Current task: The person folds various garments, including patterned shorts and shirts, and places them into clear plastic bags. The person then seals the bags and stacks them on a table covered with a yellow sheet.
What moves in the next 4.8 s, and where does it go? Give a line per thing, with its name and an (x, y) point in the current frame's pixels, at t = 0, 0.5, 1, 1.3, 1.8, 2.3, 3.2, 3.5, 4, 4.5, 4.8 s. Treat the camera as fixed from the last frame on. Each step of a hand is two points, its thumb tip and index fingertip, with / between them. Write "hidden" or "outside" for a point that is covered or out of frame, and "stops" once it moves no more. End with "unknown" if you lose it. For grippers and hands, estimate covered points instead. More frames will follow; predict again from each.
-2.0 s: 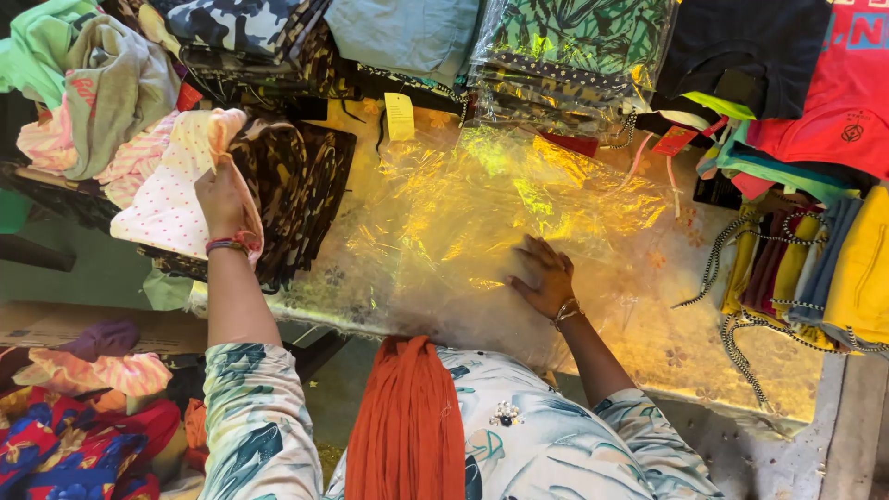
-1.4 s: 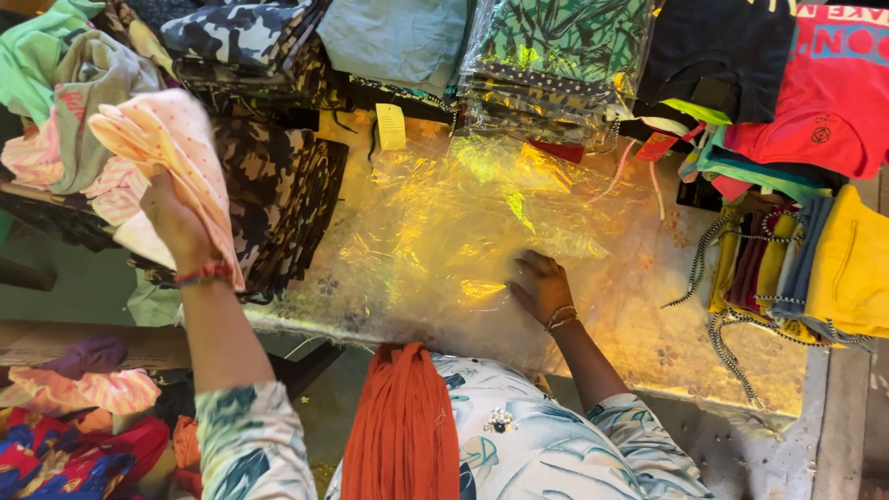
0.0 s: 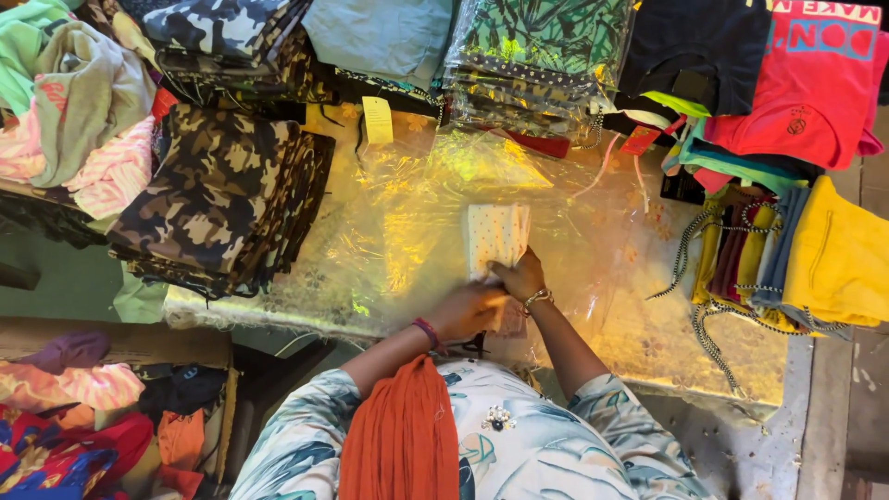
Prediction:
pale pink polka-dot shorts: (497, 253) (560, 272) (565, 284) (561, 285) (558, 290) (553, 291) (552, 289) (549, 290) (493, 302) (512, 271) (542, 267)
clear plastic bag: (431, 236) (431, 236) (467, 257) (489, 272) (635, 318) (596, 325) (502, 309) (467, 262) (487, 297) (529, 327) (579, 362)
left hand: (497, 317)/(512, 295) (433, 239)/(434, 217) (460, 266)/(452, 262) (462, 252)/(464, 245) (490, 264)/(500, 253) (477, 218)/(472, 215) (402, 226)/(407, 209) (369, 253)/(378, 216) (460, 283)/(460, 253) (487, 278)/(483, 243) (518, 279)/(518, 242)
right hand: (490, 264)/(500, 252) (562, 263)/(564, 250) (566, 278)/(564, 265) (563, 279)/(558, 271) (558, 287)/(557, 272) (551, 286)/(548, 271) (550, 284)/(547, 273) (555, 287)/(558, 262) (529, 326)/(506, 310) (538, 287)/(513, 265) (515, 293)/(509, 280)

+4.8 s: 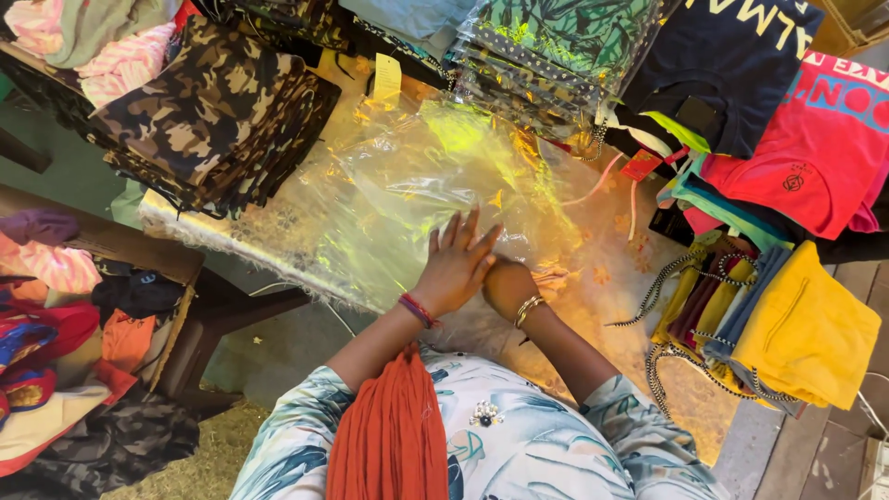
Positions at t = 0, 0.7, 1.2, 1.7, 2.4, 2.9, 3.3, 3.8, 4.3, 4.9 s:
pale pink polka-dot shorts: (521, 264) (482, 242) (477, 230) (488, 234) (501, 250) (497, 255) (484, 249) (473, 240) (477, 265) (434, 169)
clear plastic bag: (444, 215) (441, 213) (449, 205) (454, 210) (471, 220) (481, 227) (470, 213) (459, 210) (474, 227) (436, 177)
left hand: (489, 260)/(497, 224) (482, 286)/(478, 226) (485, 282)/(489, 238) (413, 263)/(407, 247) (439, 264)/(413, 240) (440, 260)/(413, 224) (450, 286)/(412, 241) (433, 266)/(409, 239) (398, 228)/(399, 193) (344, 172)/(346, 135)
right hand: (488, 283)/(486, 269) (490, 246)/(485, 221) (466, 281)/(462, 234) (435, 262)/(426, 232) (496, 282)/(490, 251) (549, 244)/(564, 226) (541, 238)/(547, 234) (528, 229)/(531, 227) (565, 248)/(586, 205) (539, 155)/(556, 113)

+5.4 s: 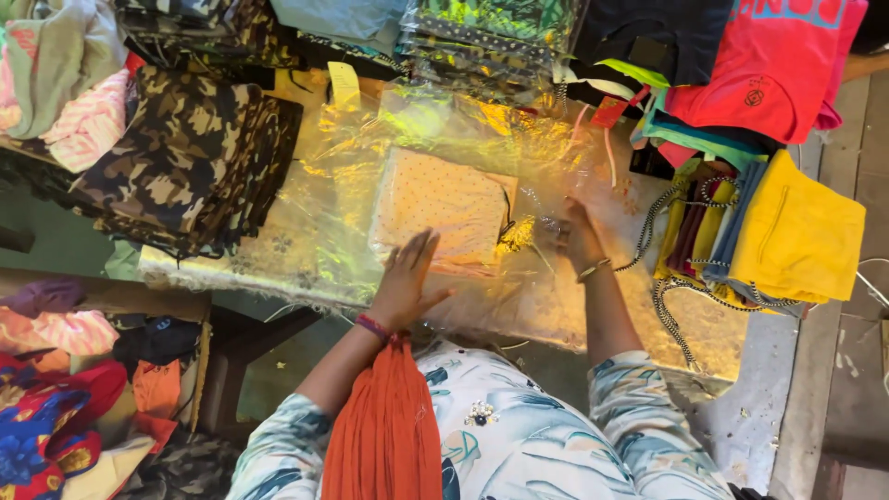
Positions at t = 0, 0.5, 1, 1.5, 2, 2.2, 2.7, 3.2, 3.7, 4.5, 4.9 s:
pale pink polka-dot shorts: (444, 212) (426, 211) (458, 215) (452, 179) (456, 187) (454, 189) (441, 198) (452, 213) (456, 248) outside outside
clear plastic bag: (458, 215) (437, 214) (458, 210) (452, 186) (456, 192) (455, 193) (441, 198) (451, 213) (456, 248) outside outside
left hand: (452, 288)/(439, 238) (452, 270)/(464, 232) (421, 231)/(429, 174) (403, 276)/(410, 244) (399, 238)/(405, 241) (400, 229)/(399, 230) (375, 233)/(372, 223) (396, 224)/(396, 219) (401, 202)/(396, 229) (409, 211)/(413, 224) (409, 211)/(415, 223)
right hand: (572, 202)/(565, 200) (536, 227)/(525, 203) (513, 210)/(514, 210) (513, 261)/(497, 237) (519, 242)/(515, 234) (514, 241)/(521, 233) (508, 258)/(491, 239) (535, 197)/(528, 207) (495, 218)/(501, 202) outside outside

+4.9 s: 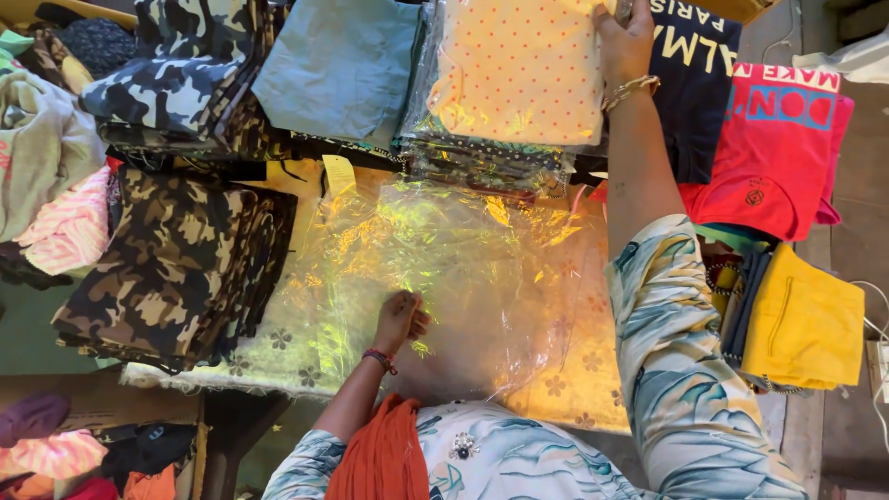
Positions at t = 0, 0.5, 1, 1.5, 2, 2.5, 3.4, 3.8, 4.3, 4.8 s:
pale pink polka-dot shorts: (521, 67) (526, 101) stops
clear plastic bag: (521, 67) (526, 103) stops
brown camouflage shorts: (153, 261) (153, 261) (160, 238) (207, 250) (437, 316) (453, 298) (535, 324) (543, 323) (522, 321) (517, 360)
clear plastic bag: (451, 292) (451, 292) (451, 292) (451, 292) (451, 292) (451, 292) (451, 292) (433, 317) (413, 326) (414, 296)
left hand: (415, 294)/(421, 304) (281, 265)/(251, 248) (179, 241)/(172, 248) (170, 271)/(149, 255) (382, 280)/(390, 272) (431, 342)/(423, 296) (456, 336)/(442, 297) (431, 307)/(430, 304) (425, 294)/(431, 283) (418, 312)/(429, 283)
right hand: (598, 5)/outside (507, 273)/(505, 258) (486, 340)/(481, 319) (481, 333)/(480, 315) (514, 309)/(487, 288) (451, 318)/(450, 305) (523, 331)/(535, 315) (530, 333)/(542, 317) (524, 341)/(525, 318) (550, 393)/(530, 372)

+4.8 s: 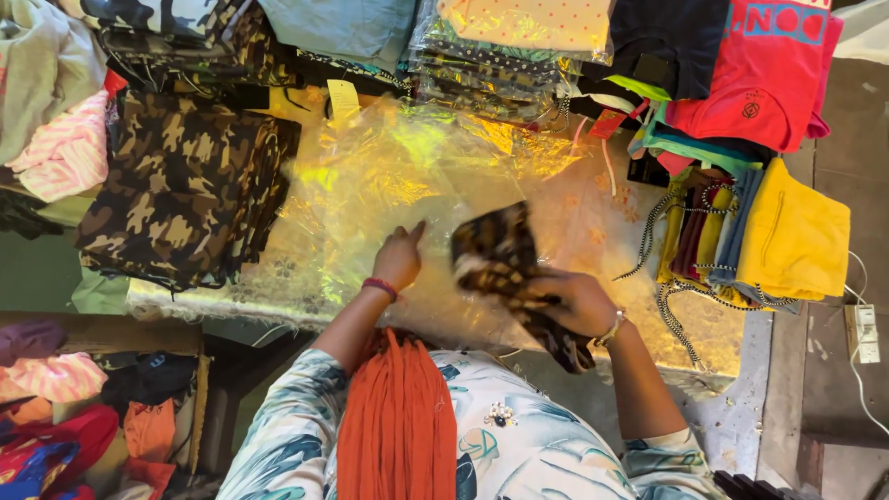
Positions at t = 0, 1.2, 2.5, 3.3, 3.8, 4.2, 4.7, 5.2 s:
brown camouflage shorts: (511, 275) (453, 252) (458, 253) (445, 229) (407, 178) (445, 210) (449, 218) (446, 251)
clear plastic bag: (410, 215) (441, 231) (477, 234) (514, 297) (418, 262) (458, 230) (478, 230) (458, 248)
left hand: (413, 250)/(423, 223) (498, 254)/(488, 214) (439, 304)/(405, 258) (381, 238)/(376, 207) (390, 252)/(394, 238) (429, 294)/(439, 254) (448, 238)/(440, 234) (399, 219)/(409, 221)
right hand: (544, 311)/(524, 290) (480, 287)/(480, 271) (490, 316)/(481, 302) (509, 196)/(501, 181) (505, 145)/(495, 128) (549, 219)/(542, 215) (563, 238)/(565, 220) (489, 225)/(488, 223)

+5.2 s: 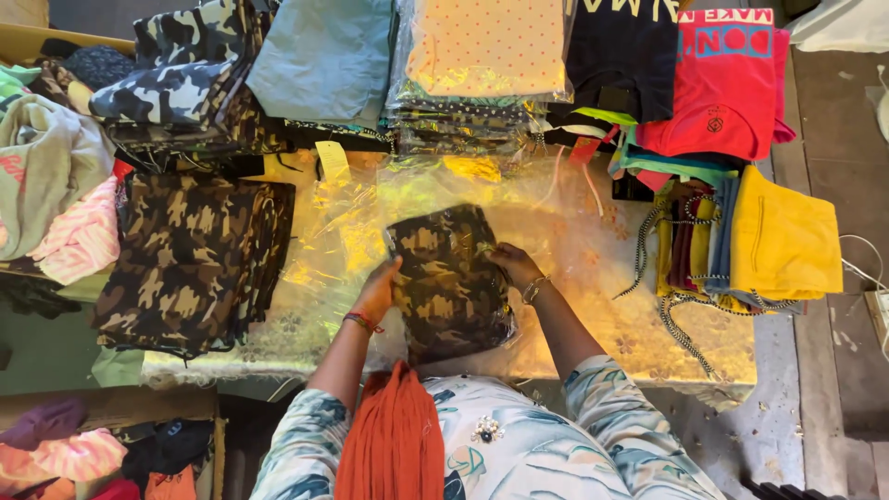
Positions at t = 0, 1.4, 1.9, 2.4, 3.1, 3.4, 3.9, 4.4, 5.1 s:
brown camouflage shorts: (449, 282) (437, 243) (439, 245) (440, 238) (300, 170) outside (338, 42) (333, 46) (337, 67)
clear plastic bag: (449, 282) (437, 248) (440, 253) (440, 238) (289, 163) outside (338, 42) (333, 46) (337, 67)
left hand: (400, 258)/(410, 258) (394, 327)/(403, 313) (396, 316)/(395, 313) (450, 312)/(459, 286) (243, 162)/(255, 149) outside (323, 99)/(329, 95) (330, 94)/(308, 69) (238, 253)/(166, 242)
right hand: (487, 251)/(486, 250) (495, 318)/(484, 293) (490, 313)/(486, 309) (489, 270)/(485, 274) (507, 281)/(504, 264) (505, 287)/(503, 271) (503, 284)/(502, 267) (504, 283)/(501, 263) (474, 298)/(489, 259)

